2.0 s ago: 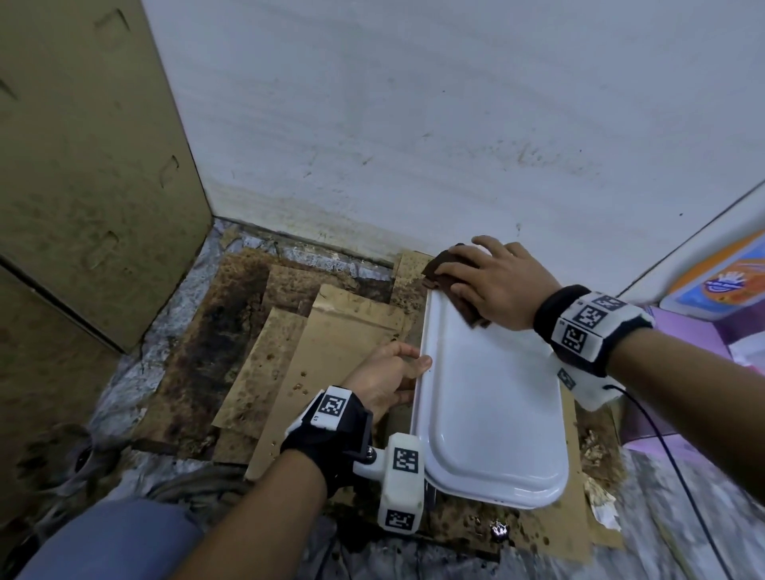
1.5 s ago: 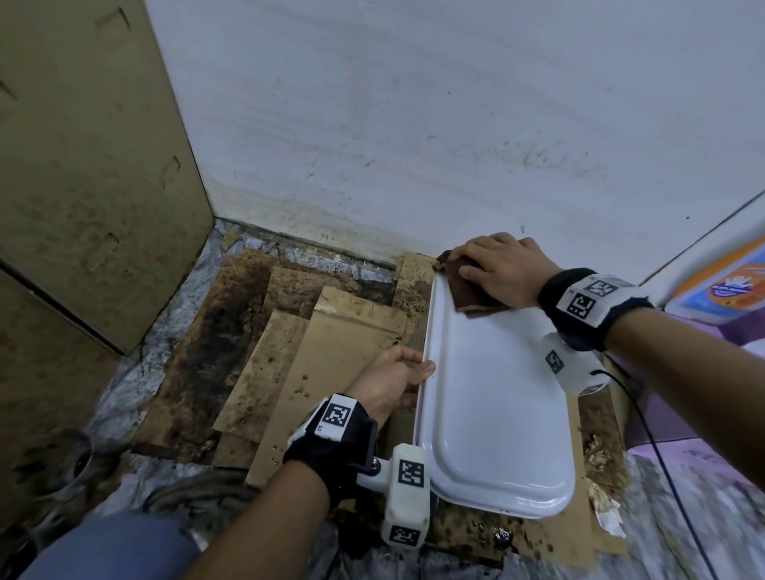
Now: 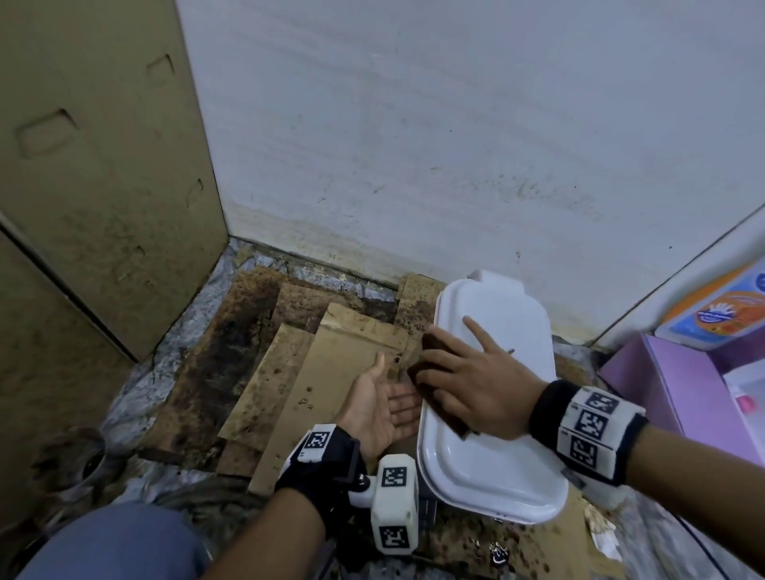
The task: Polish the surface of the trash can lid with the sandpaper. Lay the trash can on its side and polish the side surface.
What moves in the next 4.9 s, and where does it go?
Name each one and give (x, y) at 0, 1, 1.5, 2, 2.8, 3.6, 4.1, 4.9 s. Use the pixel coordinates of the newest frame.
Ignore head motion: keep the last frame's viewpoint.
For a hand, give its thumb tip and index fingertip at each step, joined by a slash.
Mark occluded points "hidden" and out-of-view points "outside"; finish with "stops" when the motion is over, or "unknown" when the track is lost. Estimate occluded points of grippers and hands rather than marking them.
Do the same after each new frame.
white-lidded gray trash can: (493, 401) (488, 397) (496, 391) (495, 407) (407, 379) (399, 377) stops
brown folded sandpaper: (438, 385) (447, 353) (448, 456) (549, 478) (461, 438) (414, 395) (405, 385) (413, 391)
left hand: (385, 351)/(425, 387) (391, 354)/(427, 388) (406, 363)/(428, 384) (458, 403)/(445, 368) (386, 381)/(349, 343) (362, 356)/(339, 317) (356, 355)/(333, 318) (351, 355)/(329, 319)
right hand: (439, 393)/(424, 384) (454, 356)/(434, 348) (467, 497)/(439, 480) (539, 493)/(551, 447) (463, 432)/(471, 406) (416, 415)/(416, 388) (390, 409)/(400, 375) (403, 415)/(413, 384)

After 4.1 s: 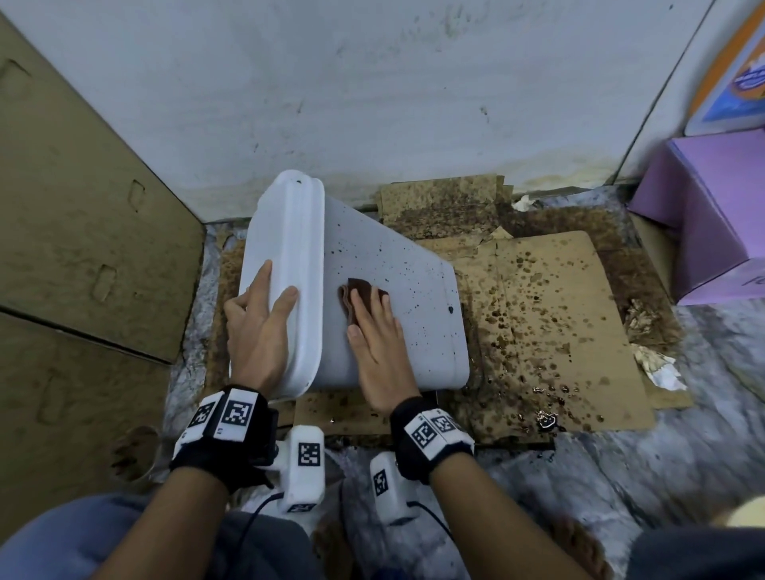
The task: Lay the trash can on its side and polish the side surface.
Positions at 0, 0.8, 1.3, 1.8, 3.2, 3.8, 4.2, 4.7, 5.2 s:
brown folded sandpaper: (361, 297) (381, 300) (373, 306) (366, 306) (404, 320) (418, 330) (418, 317) (334, 269) (339, 250)
left hand: (288, 285)/(264, 259) (283, 287)/(262, 261) (288, 287)/(265, 262) (291, 279)/(269, 252) (286, 284)/(270, 253) (279, 288)/(262, 255) (283, 284)/(267, 256) (290, 269)/(277, 258) (299, 256)/(277, 225)
right hand: (351, 324)/(356, 289) (374, 326)/(382, 293) (370, 330)/(374, 299) (367, 327)/(368, 295) (402, 342)/(407, 312) (415, 348)/(423, 321) (409, 335)/(417, 309) (329, 302)/(327, 261) (328, 283)/(332, 242)

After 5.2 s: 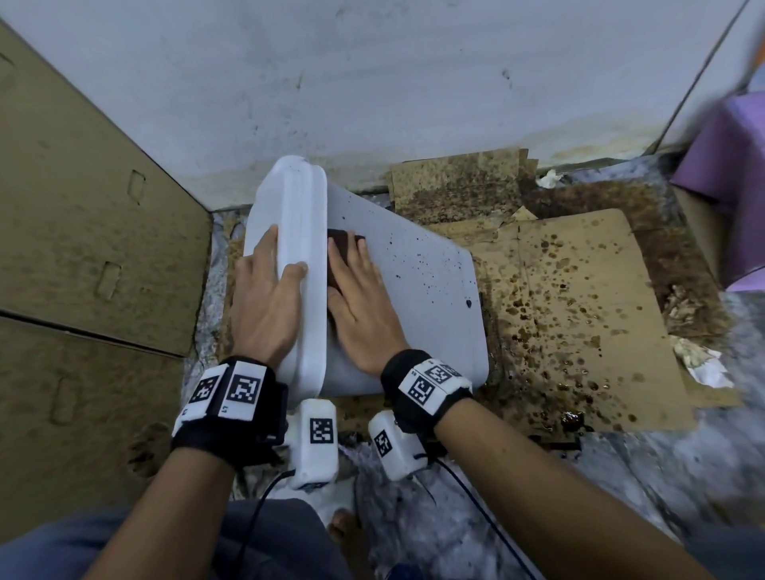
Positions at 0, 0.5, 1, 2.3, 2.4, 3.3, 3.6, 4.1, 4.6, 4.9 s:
brown folded sandpaper: (342, 246) (410, 263) (428, 270) (462, 289) (469, 289) (500, 261) (346, 239) (394, 241) (366, 221) (349, 225)
left hand: (295, 257)/(272, 221) (305, 253)/(276, 219) (292, 258)/(266, 224) (291, 260)/(270, 228) (294, 258)/(271, 226) (299, 259)/(273, 223) (301, 256)/(273, 221) (304, 257)/(277, 221) (301, 255)/(272, 221) (311, 248)/(275, 207)
right hand: (331, 284)/(334, 237) (399, 286)/(407, 253) (423, 293)/(430, 263) (454, 303)/(465, 283) (460, 302)/(471, 284) (498, 278)/(503, 252) (340, 270)/(339, 229) (402, 273)/(398, 235) (367, 252)/(364, 213) (349, 258)/(343, 212)

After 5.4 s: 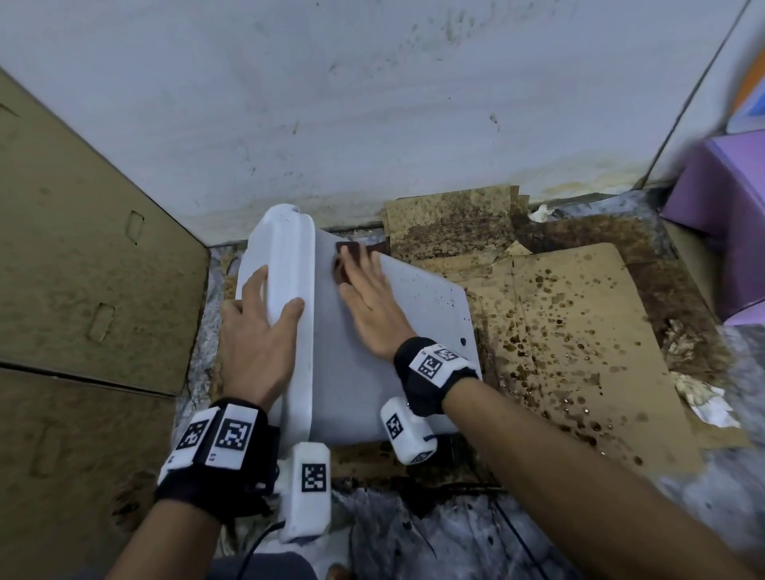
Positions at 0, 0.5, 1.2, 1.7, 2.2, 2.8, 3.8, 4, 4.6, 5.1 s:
white-lidded gray trash can: (349, 332) (343, 331) (342, 331) (345, 333) (344, 335) (346, 337) (349, 335) (353, 340) (379, 403) (409, 461)
brown folded sandpaper: (350, 256) (393, 265) (427, 280) (389, 272) (410, 293) (443, 318) (469, 305) (495, 294) (426, 254) (426, 345)
left hand: (295, 293)/(262, 262) (285, 296)/(257, 266) (281, 298)/(255, 265) (281, 299)/(258, 266) (282, 301)/(258, 268) (281, 300)/(257, 268) (312, 310)/(258, 270) (313, 317)/(259, 271) (353, 422)/(321, 330) (348, 402)/(308, 357)
right hand: (343, 281)/(345, 245) (386, 283)/(391, 253) (420, 297)/(424, 270) (388, 296)/(390, 262) (405, 316)/(406, 282) (437, 339)/(442, 307) (473, 318)/(469, 296) (497, 300)/(492, 282) (440, 277)/(424, 234) (437, 376)/(427, 320)

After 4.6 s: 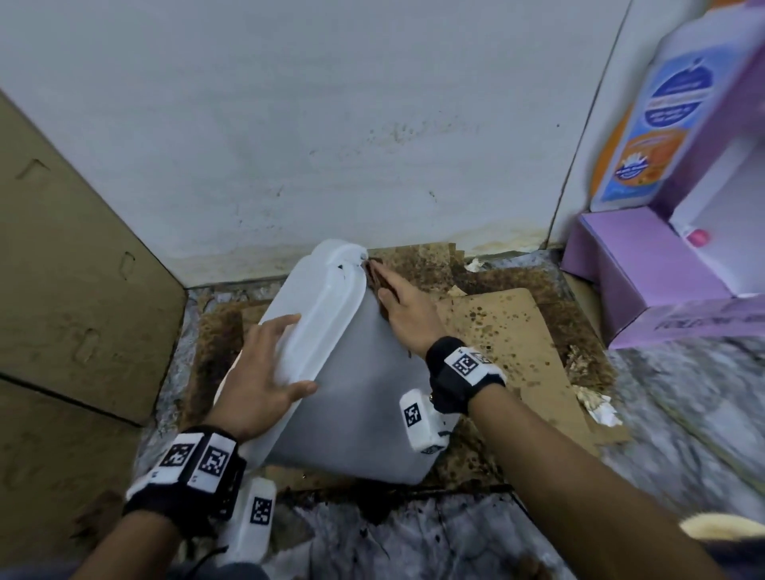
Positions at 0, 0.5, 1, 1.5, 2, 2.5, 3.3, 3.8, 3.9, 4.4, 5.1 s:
white-lidded gray trash can: (341, 371) (360, 403) (362, 405) (345, 404) (339, 402) (343, 403) (360, 404) (355, 392) (357, 390) (363, 396) (339, 395)
brown folded sandpaper: (375, 275) (373, 328) (374, 340) (370, 303) (343, 304) (388, 289) (386, 314) (390, 316) (391, 317) (395, 319) (394, 343)
left hand: (322, 384)/(301, 320) (321, 352)/(292, 337) (352, 344)/(308, 284) (359, 370)/(318, 280) (362, 380)/(318, 280) (379, 391)/(325, 281) (397, 388)/(346, 277) (393, 366)/(349, 271) (393, 364)/(348, 269) (409, 367)/(360, 270) (373, 358)/(318, 275)
right hand: (384, 290)/(374, 262) (380, 348)/(374, 312) (379, 360)/(373, 330) (370, 322)/(360, 301) (347, 358)/(341, 314) (387, 287)/(372, 263) (390, 299)/(373, 307) (411, 343)/(401, 331) (401, 332)/(394, 323) (397, 315)/(392, 325) (393, 304)/(390, 293)

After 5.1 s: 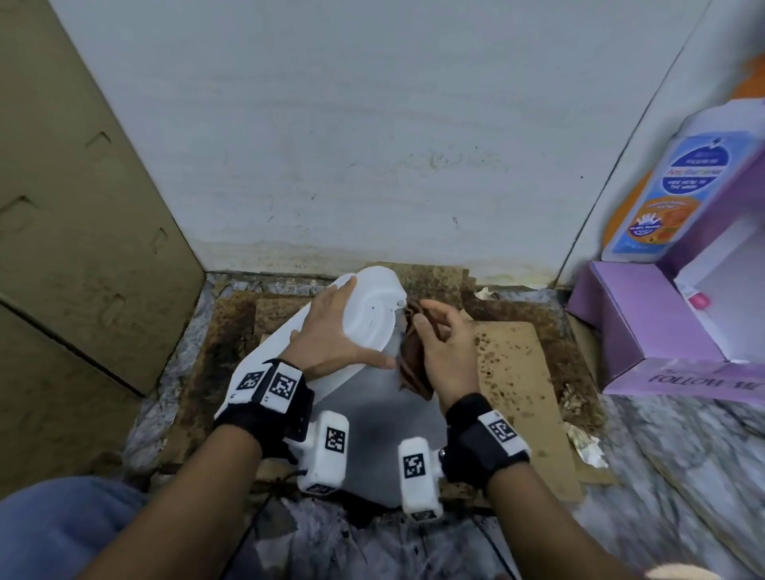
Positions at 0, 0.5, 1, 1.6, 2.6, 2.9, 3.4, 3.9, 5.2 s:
white-lidded gray trash can: (359, 389) (357, 393) (372, 385) (386, 380) (384, 386) (384, 384) (385, 383) (387, 381) (371, 380)
brown folded sandpaper: (414, 349) (371, 344) (382, 307) (355, 318) (364, 346) (353, 353) (337, 345) (348, 343) (449, 384)
left hand: (398, 358)/(352, 277) (351, 322)/(305, 291) (348, 309)/(329, 271) (355, 318)/(326, 264) (351, 299)/(326, 274) (352, 299)/(326, 274) (348, 299)/(322, 273) stops
right hand: (418, 314)/(417, 303) (379, 345)/(376, 323) (391, 309)/(392, 283) (352, 331)/(351, 302) (373, 351)/(377, 323) (364, 358)/(357, 332) (344, 359)/(338, 328) (359, 340)/(358, 313) (456, 381)/(450, 364)

